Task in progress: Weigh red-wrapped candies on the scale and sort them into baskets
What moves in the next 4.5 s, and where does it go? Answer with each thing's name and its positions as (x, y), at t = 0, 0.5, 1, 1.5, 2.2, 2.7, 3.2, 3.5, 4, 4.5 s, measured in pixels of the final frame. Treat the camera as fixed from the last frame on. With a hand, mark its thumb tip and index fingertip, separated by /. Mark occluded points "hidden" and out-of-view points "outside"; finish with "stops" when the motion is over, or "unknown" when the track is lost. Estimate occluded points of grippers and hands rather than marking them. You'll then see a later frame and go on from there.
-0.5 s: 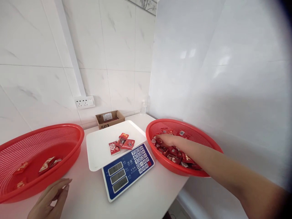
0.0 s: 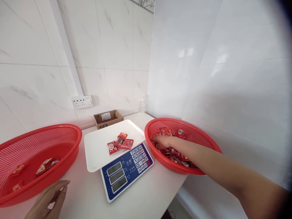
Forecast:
red and white candy: hidden (157, 125) (128, 135) (123, 139) stops
flat red candy packet: hidden hidden hidden hidden hidden hidden (158, 146) (143, 131) (134, 139) (126, 143)
right hand: (157, 148)/(151, 142) (154, 127)/(155, 129) (125, 139)/(125, 134) (128, 141)/(126, 135) (159, 156)/(159, 159) unknown

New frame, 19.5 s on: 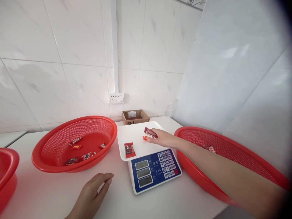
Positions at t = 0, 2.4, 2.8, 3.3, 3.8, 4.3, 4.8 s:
dark red candy packet with white lettering: (151, 133) (146, 140) stops
small red and yellow candy: (146, 138) (152, 136) (152, 136) (152, 136) hidden hidden hidden
red candy packet with white label: hidden (217, 147) (173, 137) (159, 141) (154, 145) stops
dark red candy: hidden hidden hidden hidden (154, 132) (149, 136) (146, 135)
right hand: (147, 140)/(148, 135) (207, 137)/(206, 138) (166, 124)/(165, 124) (155, 132)/(155, 131) (148, 136)/(148, 129) (155, 138)/(148, 134) (157, 137)/(149, 132)

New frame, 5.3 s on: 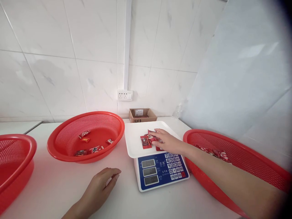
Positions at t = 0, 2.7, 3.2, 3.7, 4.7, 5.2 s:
left hand: (116, 176)/(121, 174) (176, 149)/(170, 137) (161, 125)/(158, 127) (183, 142)/(182, 139) (226, 168)/(224, 163) (149, 127)/(144, 129)

